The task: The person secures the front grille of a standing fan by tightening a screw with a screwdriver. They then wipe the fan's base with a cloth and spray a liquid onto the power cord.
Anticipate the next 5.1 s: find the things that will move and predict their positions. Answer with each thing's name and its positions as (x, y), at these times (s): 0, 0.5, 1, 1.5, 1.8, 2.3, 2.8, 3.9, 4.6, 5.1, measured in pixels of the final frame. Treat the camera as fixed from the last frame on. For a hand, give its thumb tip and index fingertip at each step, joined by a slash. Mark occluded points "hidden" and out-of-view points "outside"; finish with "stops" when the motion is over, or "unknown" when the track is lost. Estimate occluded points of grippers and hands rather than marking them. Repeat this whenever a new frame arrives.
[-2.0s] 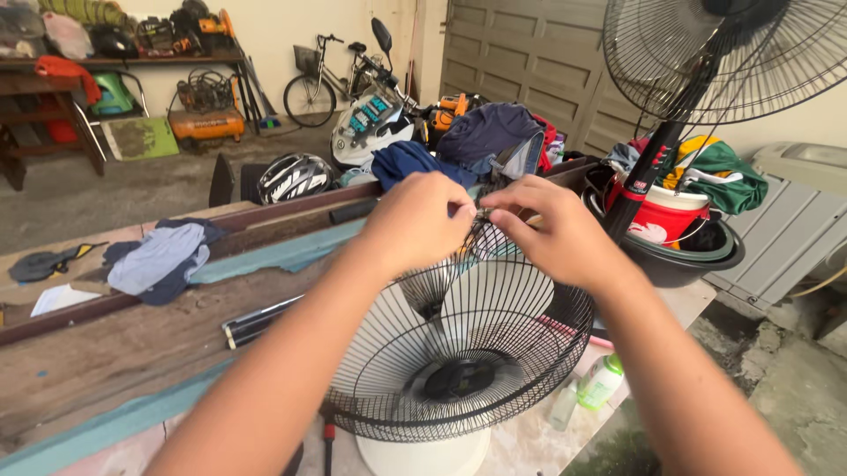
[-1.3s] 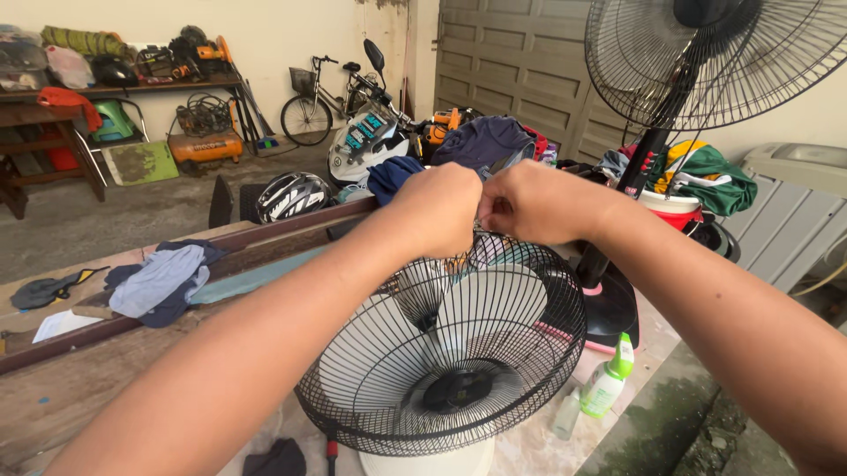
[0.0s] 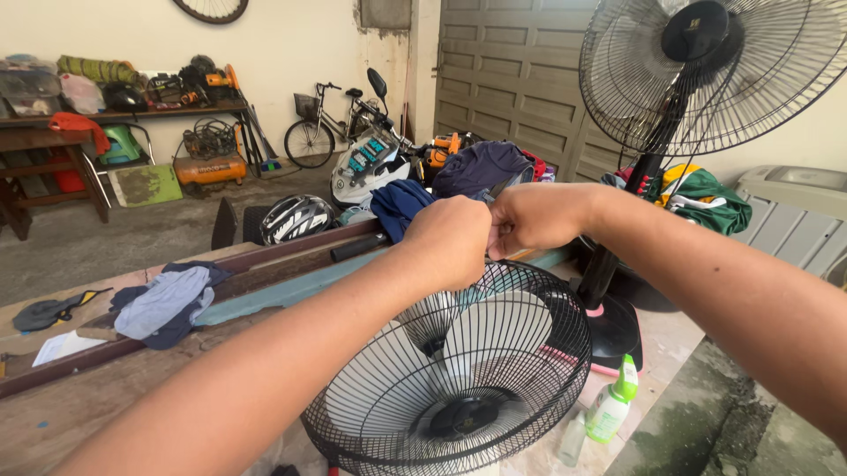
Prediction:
fan with black grille and white base: (447, 373) (447, 370) (447, 368) (449, 375) (462, 382) (462, 382) (462, 382) (446, 377) (445, 374) (452, 381)
small black-handled screwdriver: hidden hidden hidden hidden hidden hidden outside (424, 259) stops
left hand: (464, 258)/(465, 246) (467, 248)/(462, 243) (471, 259)/(473, 251) (469, 253)/(465, 243) (464, 264)/(453, 240) outside outside (416, 260)/(398, 274) (414, 255)/(394, 273) (431, 265)/(421, 269)
right hand: (496, 259)/(496, 253) (501, 255)/(500, 246) (499, 250)/(505, 241) (502, 255)/(494, 251) (494, 246)/(495, 244) outside outside (485, 254)/(485, 252) (484, 252)/(486, 250) (454, 262)/(459, 259)

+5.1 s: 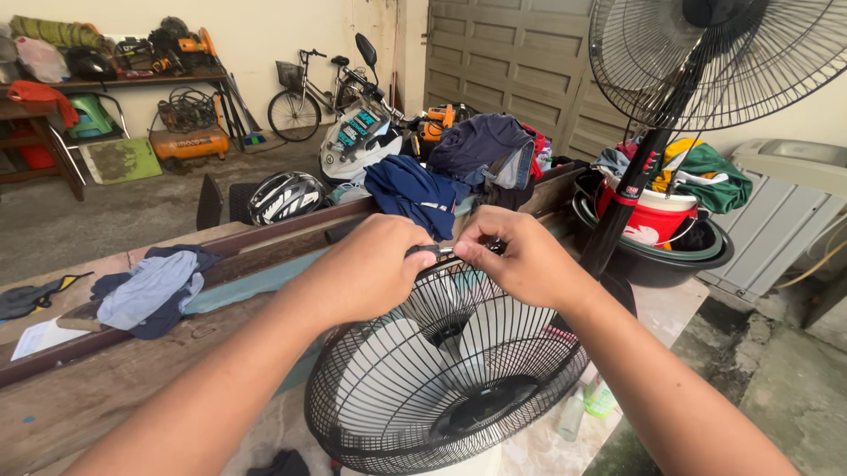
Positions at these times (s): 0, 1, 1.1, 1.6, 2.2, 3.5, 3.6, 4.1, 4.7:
left hand: (434, 258)/(423, 261) (436, 275)/(423, 269) (439, 270)/(426, 264) (443, 272)/(432, 272) (433, 274)/(408, 288) (427, 271)/(407, 279) (431, 277)/(413, 279) (426, 265)/(399, 282) (431, 266)/(411, 270)

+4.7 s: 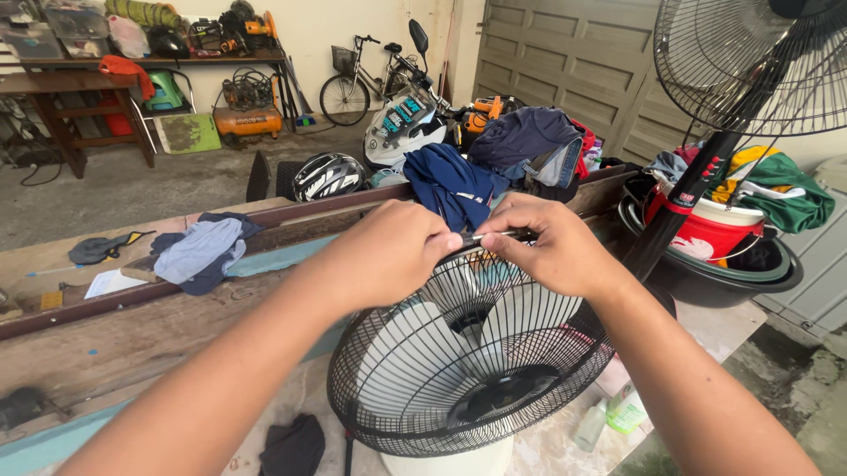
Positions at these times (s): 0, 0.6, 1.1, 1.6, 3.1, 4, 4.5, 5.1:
left hand: (456, 247)/(437, 250) (468, 265)/(447, 256) (459, 259)/(433, 260) (460, 246)/(430, 261) (456, 250)/(429, 265) (456, 251)/(429, 263) (458, 255)/(447, 247) (450, 252)/(437, 255)
right hand: (485, 246)/(478, 237) (490, 251)/(485, 242) (490, 250)/(489, 243) stops

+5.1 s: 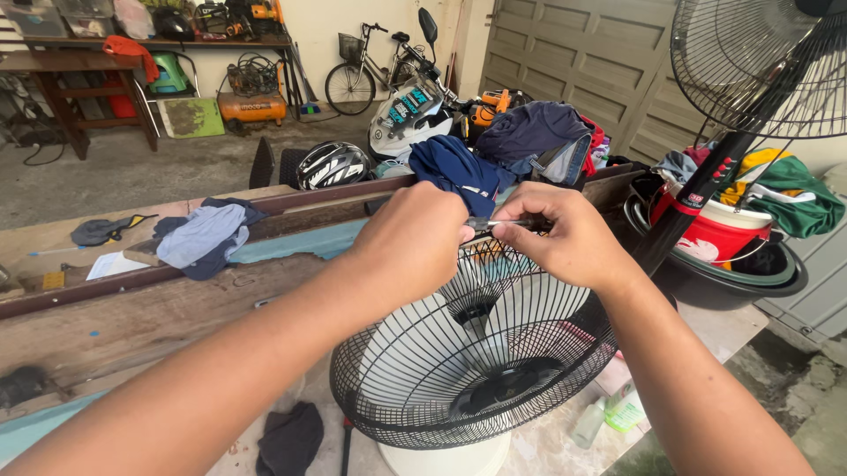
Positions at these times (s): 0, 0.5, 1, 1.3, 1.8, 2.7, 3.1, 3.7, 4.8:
fan with black grille and white base: (474, 346) (475, 346) (476, 343) (479, 342) (478, 344) (484, 350) (484, 353) (481, 350) (492, 352)
small black-handled screwdriver: (476, 225) (478, 227) (476, 226) (475, 224) (481, 223) (492, 232) (477, 233) stops
left hand: (459, 239)/(446, 241) (473, 234)/(446, 243) (469, 245)/(449, 241) (471, 232)/(433, 244) (450, 240)/(447, 237) (463, 258)/(462, 254) (477, 246)/(468, 233) (448, 238)/(452, 233) (472, 245)/(451, 244)
right hand: (500, 234)/(500, 226) (502, 231)/(499, 223) (499, 230)/(496, 221) (499, 228)/(500, 221) (499, 231)/(503, 220) (542, 207)/(509, 207) (506, 232)/(503, 226) (502, 229)/(504, 224) (511, 239)/(500, 228)

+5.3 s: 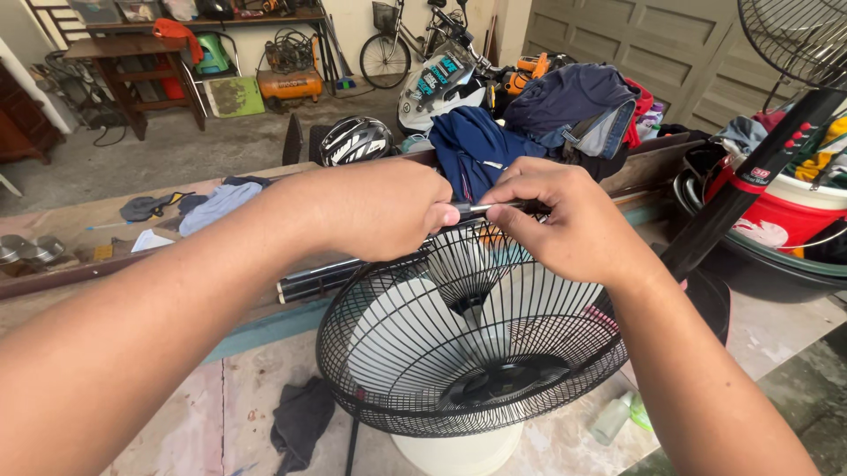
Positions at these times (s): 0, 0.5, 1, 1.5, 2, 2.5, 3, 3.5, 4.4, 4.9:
small black-handled screwdriver: (463, 210) (464, 209) (466, 206) (473, 201) (473, 202) (477, 202) (425, 221) (414, 228) (320, 325) (311, 353)
left hand: (459, 215)/(418, 228) (446, 225)/(431, 217) (468, 217)/(423, 229) (449, 220)/(446, 208) (457, 222)/(442, 227) (466, 218)/(483, 197) (439, 231)/(424, 223) (417, 243)/(412, 233) (318, 340)/(334, 338) (329, 356)/(331, 358)
right hand: (494, 217)/(486, 208) (496, 213)/(482, 198) (500, 213)/(483, 200) (497, 207)/(483, 193) (513, 208)/(486, 185) (631, 108)/(521, 127) (591, 149)/(571, 142) (590, 219)/(584, 217) (640, 353)/(621, 342) (589, 389)/(565, 370)

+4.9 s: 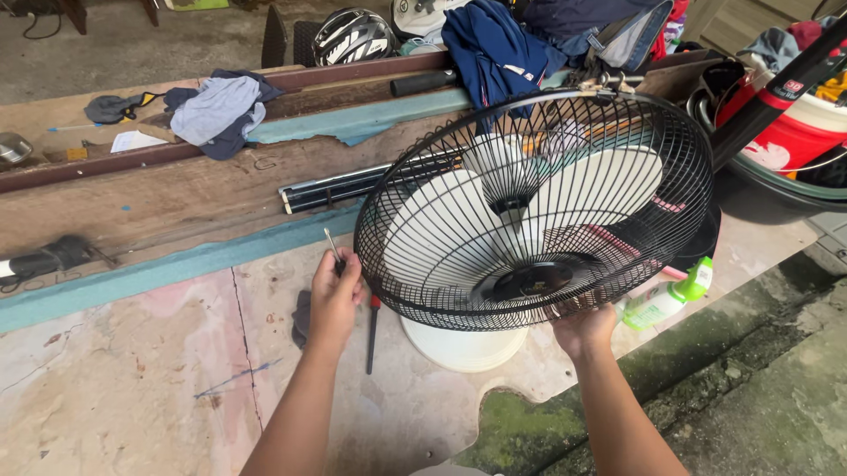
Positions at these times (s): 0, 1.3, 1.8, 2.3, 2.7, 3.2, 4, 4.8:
fan with black grille and white base: (523, 235) (508, 231) (506, 231) (510, 232) (510, 232) (510, 232) (506, 225) (560, 241)
small black-handled screwdriver: (336, 255) (398, 313) (401, 323) (400, 385) (376, 403) (338, 356) stops
left hand: (356, 257)/(357, 259) (383, 289)/(400, 294) (391, 303)/(402, 308) (398, 359)/(409, 361) (376, 376)/(385, 383) (338, 400)/(335, 394) (462, 353)/(437, 338) (424, 302)/(451, 294)
right hand: (598, 289)/(574, 273) (574, 325)/(560, 306) (574, 329)/(556, 317) (477, 381)/(460, 381) (376, 418)/(375, 427) (351, 377)/(355, 369) (592, 313)/(574, 306) (625, 288)/(587, 281)

